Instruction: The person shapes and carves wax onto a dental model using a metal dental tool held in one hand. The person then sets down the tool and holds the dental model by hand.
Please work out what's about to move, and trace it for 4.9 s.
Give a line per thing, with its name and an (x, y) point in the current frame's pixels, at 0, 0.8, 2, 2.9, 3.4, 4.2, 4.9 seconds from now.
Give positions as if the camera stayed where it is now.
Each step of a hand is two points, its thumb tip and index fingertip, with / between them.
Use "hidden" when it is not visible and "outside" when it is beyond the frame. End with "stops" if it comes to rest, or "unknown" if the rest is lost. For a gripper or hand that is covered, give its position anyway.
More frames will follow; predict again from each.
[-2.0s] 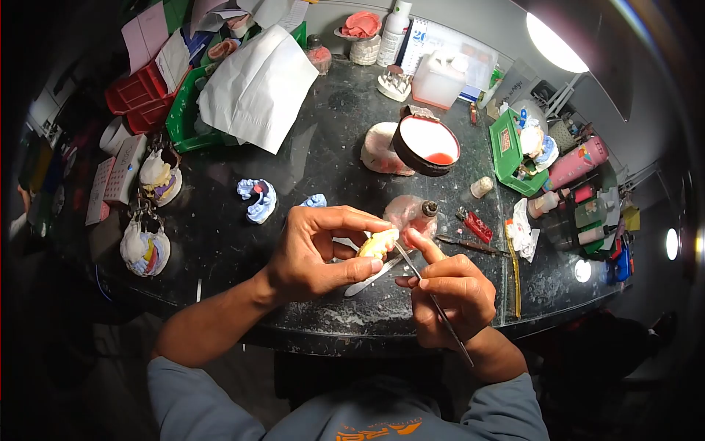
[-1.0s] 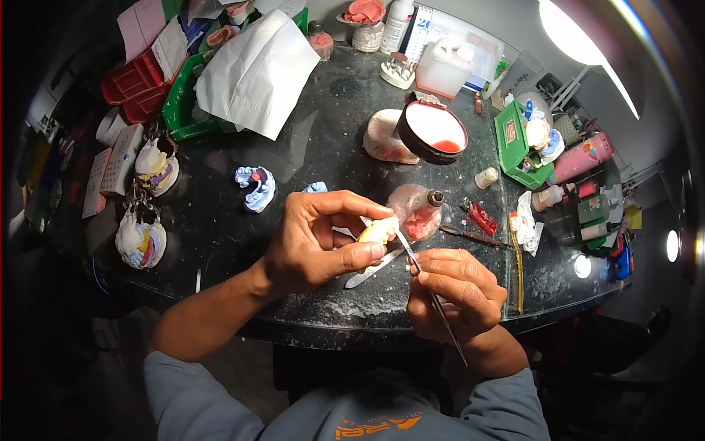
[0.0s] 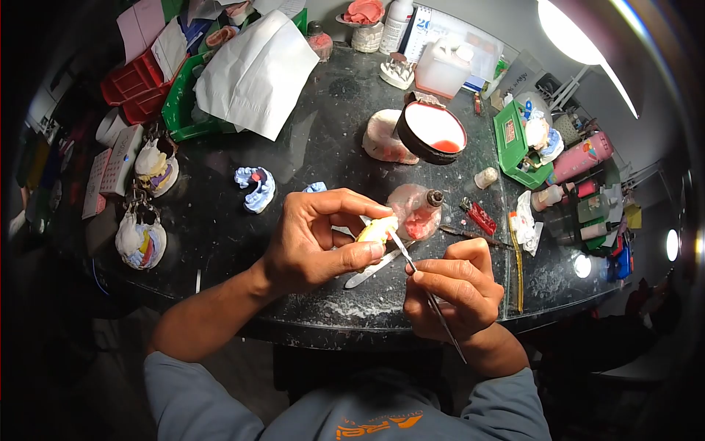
yellow dental model: (378, 230) (377, 216) (376, 238) (387, 228) (387, 231) (385, 236) (383, 236)
slim silver wax carving tool: (428, 295) (456, 275) (428, 295) (435, 286) (431, 289) (431, 298) (429, 299)
left hand: (369, 251)/(386, 217) (381, 245)/(385, 187) (387, 266)/(360, 212) (386, 246)/(371, 205) (386, 258)/(365, 215) (384, 260)/(360, 223) (385, 261)/(361, 219)
right hand: (416, 283)/(417, 273) (442, 251)/(452, 247) (408, 280)/(418, 270) (417, 268)/(428, 260) (412, 272)/(424, 264) (410, 277)/(422, 267) (408, 278)/(419, 269)

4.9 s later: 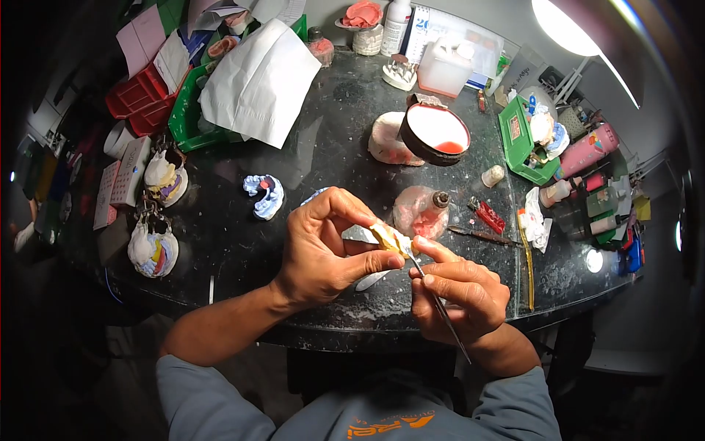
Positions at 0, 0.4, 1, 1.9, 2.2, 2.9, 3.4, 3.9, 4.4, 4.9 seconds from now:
yellow dental model: (390, 239) (391, 239) (394, 238) (388, 252) (386, 252) (382, 253) (381, 254) (381, 254) (382, 244) (380, 250)
slim silver wax carving tool: (436, 300) (438, 298) (438, 293) (449, 296) (444, 297) (438, 299) (438, 302) (441, 305) (475, 273) (442, 293)
left hand: (393, 264)/(367, 224) (393, 263)/(367, 224) (392, 261)/(374, 219) (377, 237)/(395, 223) (375, 234)/(394, 222) (374, 236)/(390, 223) (373, 236)/(389, 223) (374, 236)/(391, 222) (375, 228)/(388, 213) (371, 230)/(388, 221)
right hand: (415, 280)/(426, 271) (419, 279)/(429, 270) (422, 273)/(434, 267) (429, 281)/(444, 276) (425, 283)/(438, 276) (419, 288)/(429, 283) (421, 293)/(428, 285) (424, 295)/(431, 289) (460, 248)/(470, 241) (424, 281)/(432, 275)

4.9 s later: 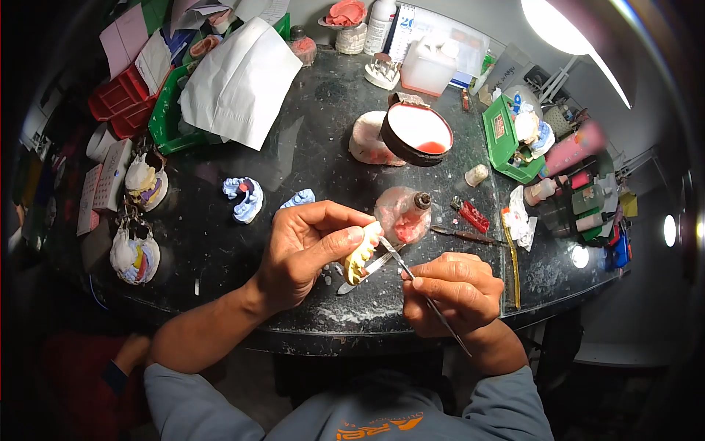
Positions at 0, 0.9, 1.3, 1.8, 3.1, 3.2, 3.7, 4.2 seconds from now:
yellow dental model: (361, 254) (361, 254) (369, 244) (371, 225) (324, 206) (323, 247) (322, 288) (324, 295)
slim silver wax carving tool: (425, 295) (425, 301) (444, 294) (510, 248) hidden hidden (432, 231) (432, 231)
left hand: (351, 233)/(369, 223) (352, 233)/(368, 224) (356, 236)/(366, 208) (357, 230)/(356, 194) (308, 216)/(298, 182) (307, 262)/(294, 229) (310, 302)/(295, 278) (313, 309)/(296, 288)
right hand: (406, 284)/(415, 279) (407, 293)/(413, 287) (431, 279)/(441, 275) (496, 215)/(504, 218) (454, 212)/(457, 199) (478, 212)/(483, 206) unknown

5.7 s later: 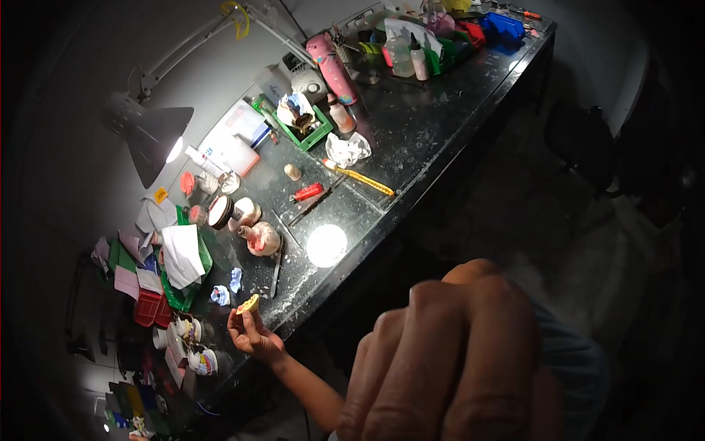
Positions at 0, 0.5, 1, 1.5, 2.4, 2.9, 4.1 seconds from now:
left hand: (243, 313)/(235, 309) (245, 314)/(235, 309) (241, 316)/(232, 308) (245, 313)/(233, 306) (256, 306)/(243, 304) (261, 304)/(250, 304) (266, 302)/(246, 304)
right hand: (378, 421)/(357, 405) (465, 380)/(321, 402) (327, 226)/(335, 228) (329, 224)/(338, 229) (344, 215)/(353, 236) (343, 216)/(350, 235) (336, 228)/(349, 239)

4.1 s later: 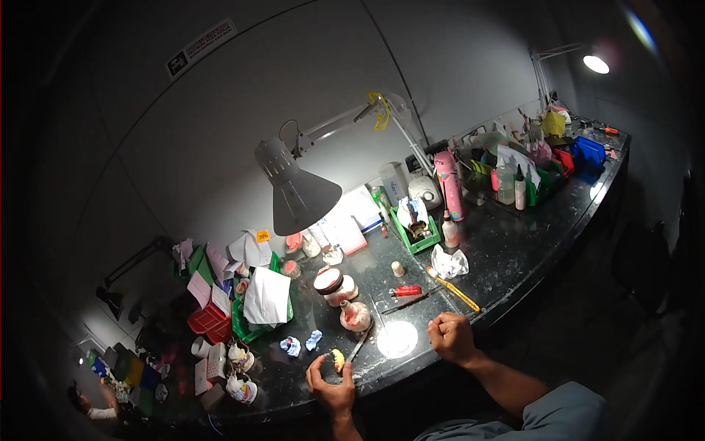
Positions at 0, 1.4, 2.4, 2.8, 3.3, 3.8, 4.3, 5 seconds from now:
left hand: (343, 367)/(325, 363) (446, 421)/(442, 410) (382, 434)/(413, 421) (389, 435)/(402, 421) (374, 439)/(391, 416) outside/(407, 429) outside/(413, 431) (400, 404)/(401, 400)
right hand: (429, 327)/(435, 339) (416, 405)/(407, 431) (406, 424)/(394, 424) (402, 429)/(391, 417) (399, 426)/(387, 418) (405, 429)/(396, 422) (408, 421)/(396, 414) (414, 439)/(399, 415)

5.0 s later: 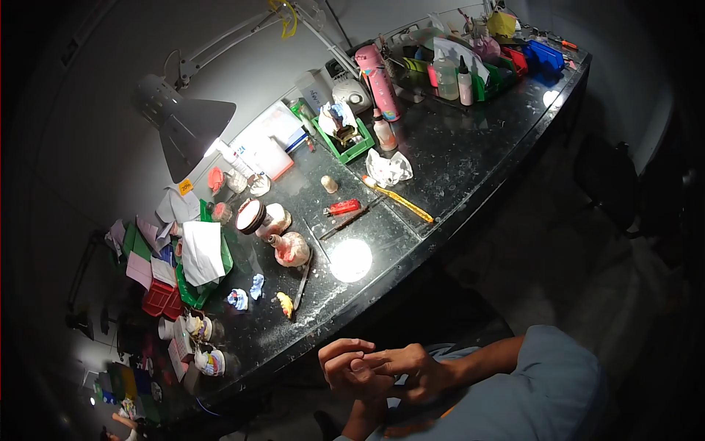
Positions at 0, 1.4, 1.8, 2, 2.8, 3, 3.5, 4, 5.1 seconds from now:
left hand: (355, 362)/(357, 352) (343, 289)/(285, 278) (341, 291)/(284, 282) (341, 289)/(293, 275) (354, 289)/(321, 270) (356, 289)/(318, 269) (354, 287)/(333, 272) (352, 287)/(345, 281) (247, 289)/(247, 287)
right hand: (387, 391)/(360, 370) (355, 275)/(350, 270) (355, 276)/(351, 270) (355, 275)/(351, 270) (358, 292)/(348, 281) (361, 295)/(351, 287) (359, 296)/(359, 289) (358, 296)/(360, 289) (328, 207)/(330, 204)

